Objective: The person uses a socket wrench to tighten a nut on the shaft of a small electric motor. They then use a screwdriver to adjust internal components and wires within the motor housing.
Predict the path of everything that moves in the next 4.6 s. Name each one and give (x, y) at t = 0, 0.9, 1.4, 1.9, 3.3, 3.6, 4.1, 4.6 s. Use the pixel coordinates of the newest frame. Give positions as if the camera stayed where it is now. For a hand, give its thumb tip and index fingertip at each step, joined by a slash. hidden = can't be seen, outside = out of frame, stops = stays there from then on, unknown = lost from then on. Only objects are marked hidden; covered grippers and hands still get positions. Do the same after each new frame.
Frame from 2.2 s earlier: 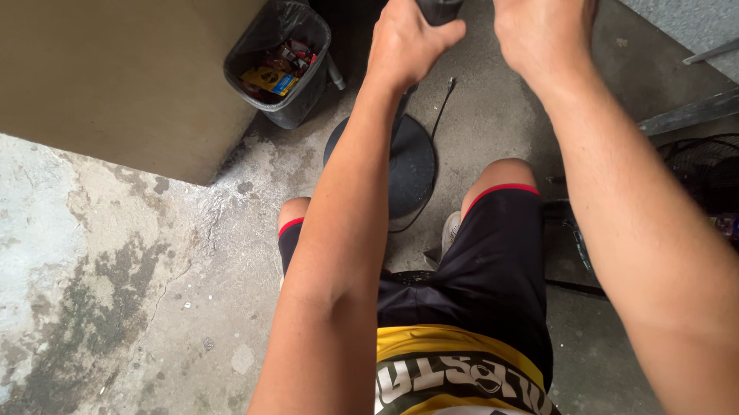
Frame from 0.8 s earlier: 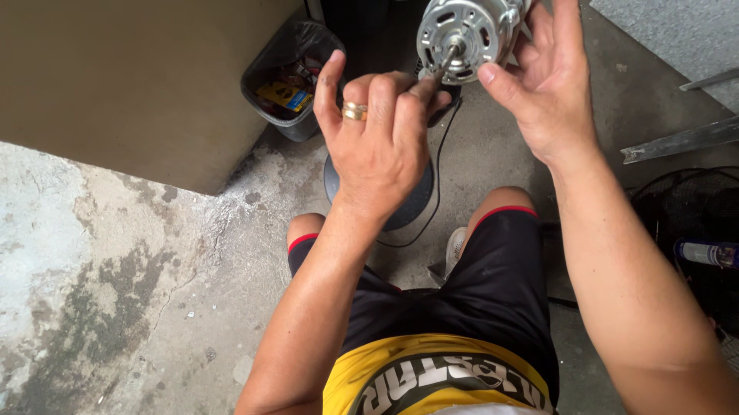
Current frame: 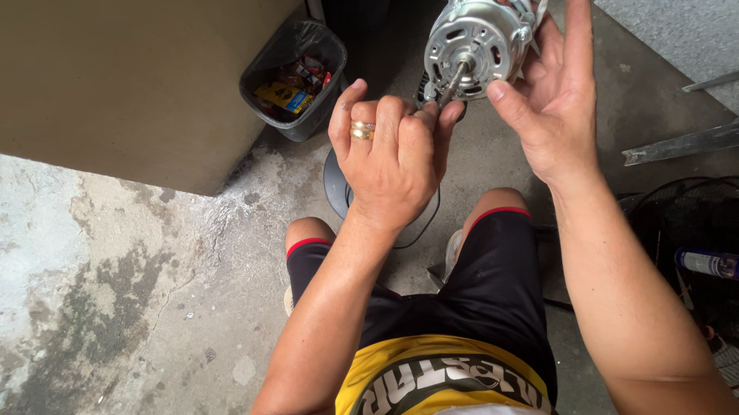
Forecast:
pedestal fan with exposed motor: (479, 44) (482, 63) (474, 71) (478, 70) (309, 183) (287, 220) (283, 240) (299, 227)
left hand: (458, 100)/(429, 110) (467, 79)/(430, 98) (448, 83)/(441, 69) (446, 81)/(447, 56) (212, 202)/(199, 199) (179, 236)/(176, 239) (182, 256)/(165, 255) (196, 246)/(182, 237)
right hand: (490, 89)/outside (492, 83)/(543, 10) (489, 67)/(508, 22) unknown

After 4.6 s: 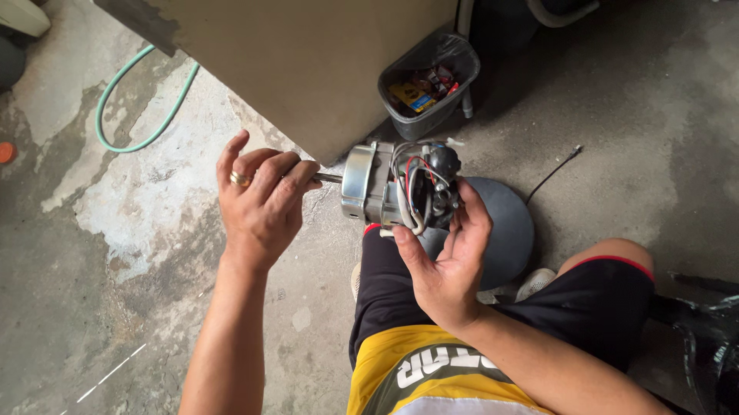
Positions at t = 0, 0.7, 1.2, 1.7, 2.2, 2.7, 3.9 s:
pedestal fan with exposed motor: (398, 184) (339, 105) (338, 76) (469, 80) (548, 68) (606, 57) (572, 104)
left hand: (319, 175)/(313, 163) (267, 99)/(271, 100) (267, 82)/(274, 94) (390, 71)/(391, 92) (511, 46)/(511, 63) (593, 91)/(588, 101) (597, 181)/(592, 192)
right hand: (397, 233)/(459, 185) (406, 192)/(453, 142) (413, 186)/(439, 151) (439, 161)/(485, 121) (495, 97)/(566, 50) (558, 100)/(617, 68) (593, 159)/(572, 150)

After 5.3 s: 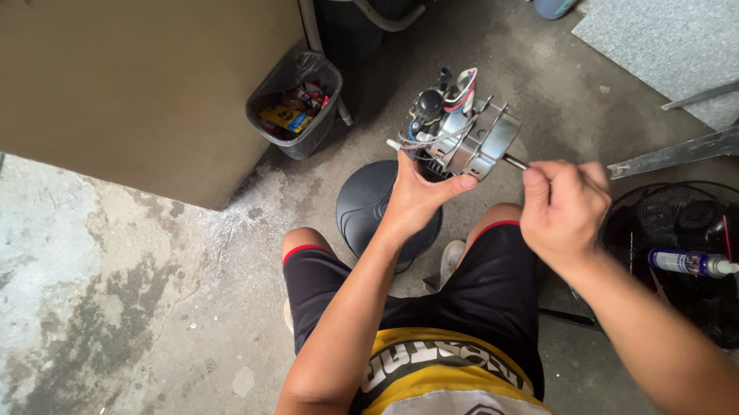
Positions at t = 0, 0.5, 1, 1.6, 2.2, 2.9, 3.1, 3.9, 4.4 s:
pedestal fan with exposed motor: (464, 133) (475, 134) (489, 128) (522, 129) (502, 139) (457, 132) (459, 129) (451, 126) (449, 119)
left hand: (475, 182)/(431, 128) (481, 185)/(440, 126) (504, 187)/(454, 126) (522, 195)/(474, 131) (506, 195)/(461, 127) (448, 188)/(400, 159) (444, 191)/(408, 172) (471, 181)/(408, 141) (471, 164)/(407, 123)
right hand: (527, 167)/(536, 164) (533, 177)/(550, 168) (546, 167)/(555, 168) (598, 170)/(588, 185) (557, 185)/(566, 187) (520, 188)/(539, 171) (514, 190)/(542, 168) (506, 181)/(518, 171) (510, 169)/(527, 162)

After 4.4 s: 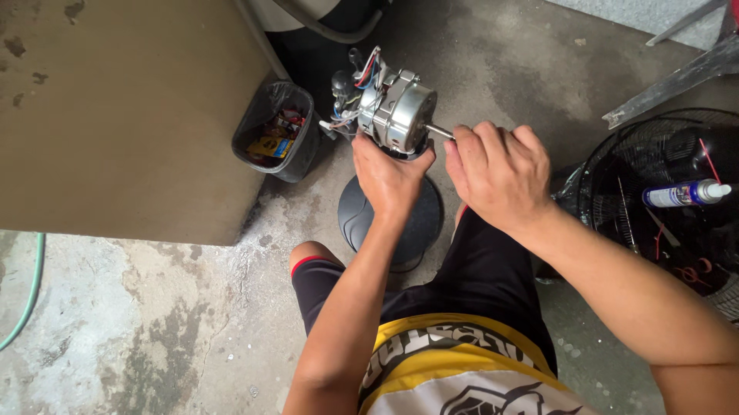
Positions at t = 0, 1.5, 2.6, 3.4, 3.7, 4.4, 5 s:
pedestal fan with exposed motor: (390, 110) (392, 117) (399, 67) (400, 72) (402, 74) (392, 67) (402, 42)
left hand: (429, 147)/(360, 122) (406, 179)/(383, 108) (393, 14)/outside (398, 8)/(386, 2) (396, 12)/(387, 8) (351, 138)/(337, 110) (402, 134)/(401, 124)
right hand: (450, 144)/(461, 133) (417, 74)/(415, 60) (413, 23)/(415, 10) (415, 28)/(416, 15) (414, 26)/(415, 13) (440, 119)/(435, 100) (435, 137)/(429, 119)

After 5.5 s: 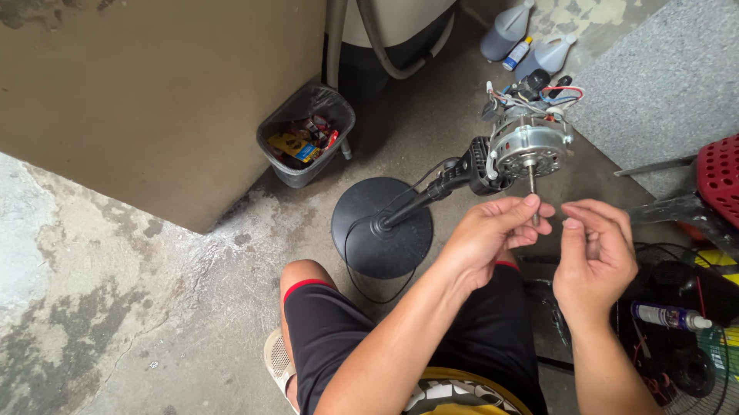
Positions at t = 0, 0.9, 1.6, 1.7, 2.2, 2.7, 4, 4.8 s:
pedestal fan with exposed motor: (528, 136) (515, 147) (517, 148) (517, 149) (466, 179) (510, 160) (507, 190) (503, 196)
left hand: (533, 197)/(551, 211) (456, 103)/(458, 103) (454, 104)/(458, 95) (455, 105)/(460, 95) (443, 108)/(445, 98) (469, 218)/(476, 153) (456, 228)/(467, 206) (474, 230)/(430, 164)
right hand: (570, 219)/(568, 210) (594, 244)/(597, 240) (585, 230)/(588, 227) (580, 222)/(586, 217) (473, 137)/(489, 107) (485, 239)/(504, 201) (465, 235)/(472, 196) (464, 243)/(472, 205)

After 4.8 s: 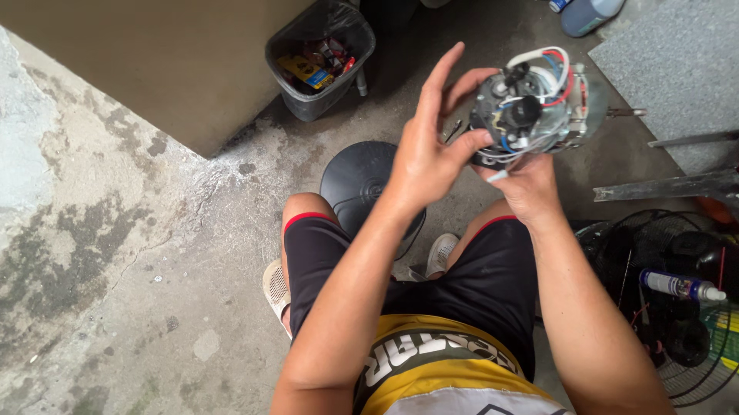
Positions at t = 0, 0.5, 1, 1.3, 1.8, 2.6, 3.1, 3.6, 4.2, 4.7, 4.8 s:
pedestal fan with exposed motor: (533, 110) (549, 111) (538, 103) (526, 104) (470, 81) (514, 99) (507, 54) (491, 66) (436, 47) (428, 62) (428, 76)
green-handled screwdriver: (626, 280) (626, 280) (626, 280) (626, 280) (626, 280) (626, 280) (619, 279) (690, 180) (645, 123) (571, 106) (569, 119)
left hand: (495, 141)/(460, 54) (508, 144)/(478, 76) (500, 129)/(476, 66) (486, 79)/(490, 22) (504, 170)/(515, 163) (499, 124)/(503, 137) (514, 146)/(522, 142) (523, 146)/(518, 163) (419, 131)/(408, 139) (328, 57)/(362, 64) (330, 47)/(364, 66)
right hand: (477, 167)/(494, 126) (495, 170)/(513, 118) (476, 168)/(491, 131) (465, 142)/(495, 119) (450, 164)/(496, 150) (585, 306)/(591, 306) (572, 292)/(574, 300) (579, 238)/(588, 228) (573, 188)/(582, 176) (520, 157)/(520, 144) (516, 163)/(518, 147)

